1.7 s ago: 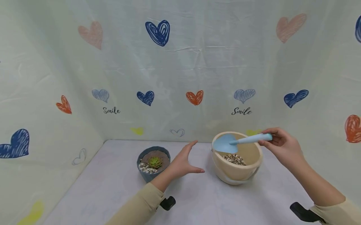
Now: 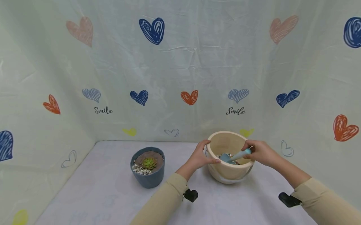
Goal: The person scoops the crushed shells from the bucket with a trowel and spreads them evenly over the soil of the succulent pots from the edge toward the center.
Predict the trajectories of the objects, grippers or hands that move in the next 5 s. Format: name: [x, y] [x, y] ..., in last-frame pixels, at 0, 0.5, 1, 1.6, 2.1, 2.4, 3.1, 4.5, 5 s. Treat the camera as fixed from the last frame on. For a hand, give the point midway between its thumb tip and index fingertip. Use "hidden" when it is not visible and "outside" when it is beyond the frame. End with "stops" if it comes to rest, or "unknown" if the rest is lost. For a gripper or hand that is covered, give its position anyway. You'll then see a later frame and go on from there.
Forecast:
light blue plastic trowel: [234, 158] [233, 159] [233, 158] [236, 156] [239, 155] [240, 153] [238, 143] [174, 146] [158, 151]
left hand: [214, 151] [214, 151] [214, 151] [214, 152] [211, 153] [209, 153] [192, 148] [139, 152] [130, 154]
right hand: [243, 156] [242, 155] [243, 152] [250, 149] [256, 148] [260, 145] [259, 137] [191, 137] [173, 139]

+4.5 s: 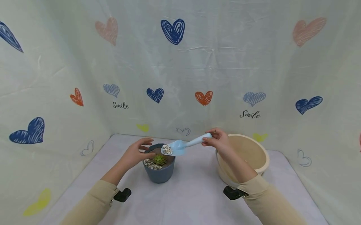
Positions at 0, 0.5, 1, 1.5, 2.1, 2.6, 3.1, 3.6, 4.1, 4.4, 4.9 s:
light blue plastic trowel: [186, 145] [170, 148] [166, 148] stops
left hand: [151, 148] [143, 149] [146, 157] [150, 157] [149, 157] [150, 159] stops
right hand: [203, 137] [184, 138] [178, 137] [176, 137] [174, 135] [174, 136] [173, 137] [173, 136] [173, 137] [172, 138] [171, 140]

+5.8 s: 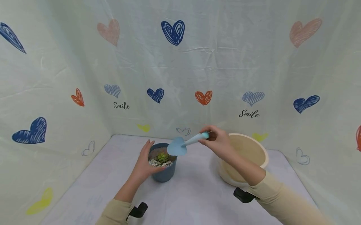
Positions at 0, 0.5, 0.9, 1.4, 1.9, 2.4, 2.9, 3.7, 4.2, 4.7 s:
light blue plastic trowel: [186, 143] [221, 142] [243, 143] [254, 151] [251, 156] [250, 158] [247, 162] [245, 160] [248, 158] [249, 157]
left hand: [157, 155] [185, 153] [207, 156] [221, 157] [227, 151] stops
right hand: [198, 138] [238, 141] [263, 143] [270, 149] [261, 152] [258, 155] [254, 158] [255, 154] [264, 153] [268, 152]

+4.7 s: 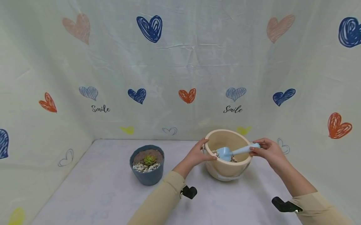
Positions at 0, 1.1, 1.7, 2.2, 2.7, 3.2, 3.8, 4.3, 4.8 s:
light blue plastic trowel: [235, 152] [235, 143] [212, 140] [192, 140] [174, 144] [158, 148] [153, 149] stops
left hand: [212, 149] [201, 145] [181, 142] [162, 143] [144, 144] [132, 151] [135, 161] stops
right hand: [251, 146] [256, 138] [232, 133] [210, 132] [190, 134] [173, 136] [164, 136] [161, 136] [161, 136]

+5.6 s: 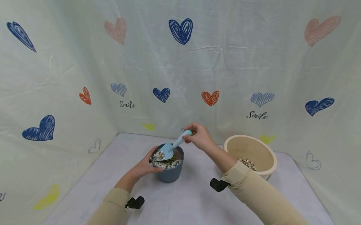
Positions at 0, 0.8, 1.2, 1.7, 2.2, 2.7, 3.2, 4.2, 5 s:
light blue plastic trowel: [173, 147] [175, 147] [176, 148] [176, 152] [177, 150] [208, 144] [249, 144] [257, 158] [254, 163]
left hand: [157, 159] [158, 160] [159, 159] [158, 160] [158, 160] [167, 152] [207, 155] [234, 153] [234, 153]
right hand: [181, 134] [183, 135] [182, 139] [186, 145] [188, 145] [226, 141] [272, 144] [269, 153] [263, 159]

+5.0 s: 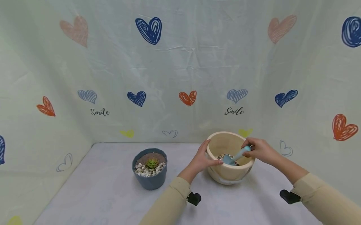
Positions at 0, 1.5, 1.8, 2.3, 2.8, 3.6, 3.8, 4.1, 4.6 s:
light blue plastic trowel: [235, 158] [232, 160] [233, 158] [235, 157] [235, 157] [237, 152] [238, 151] [238, 147] [228, 141]
right hand: [242, 153] [240, 152] [242, 151] [247, 150] [251, 149] [257, 145] [258, 143] [259, 140] [248, 133]

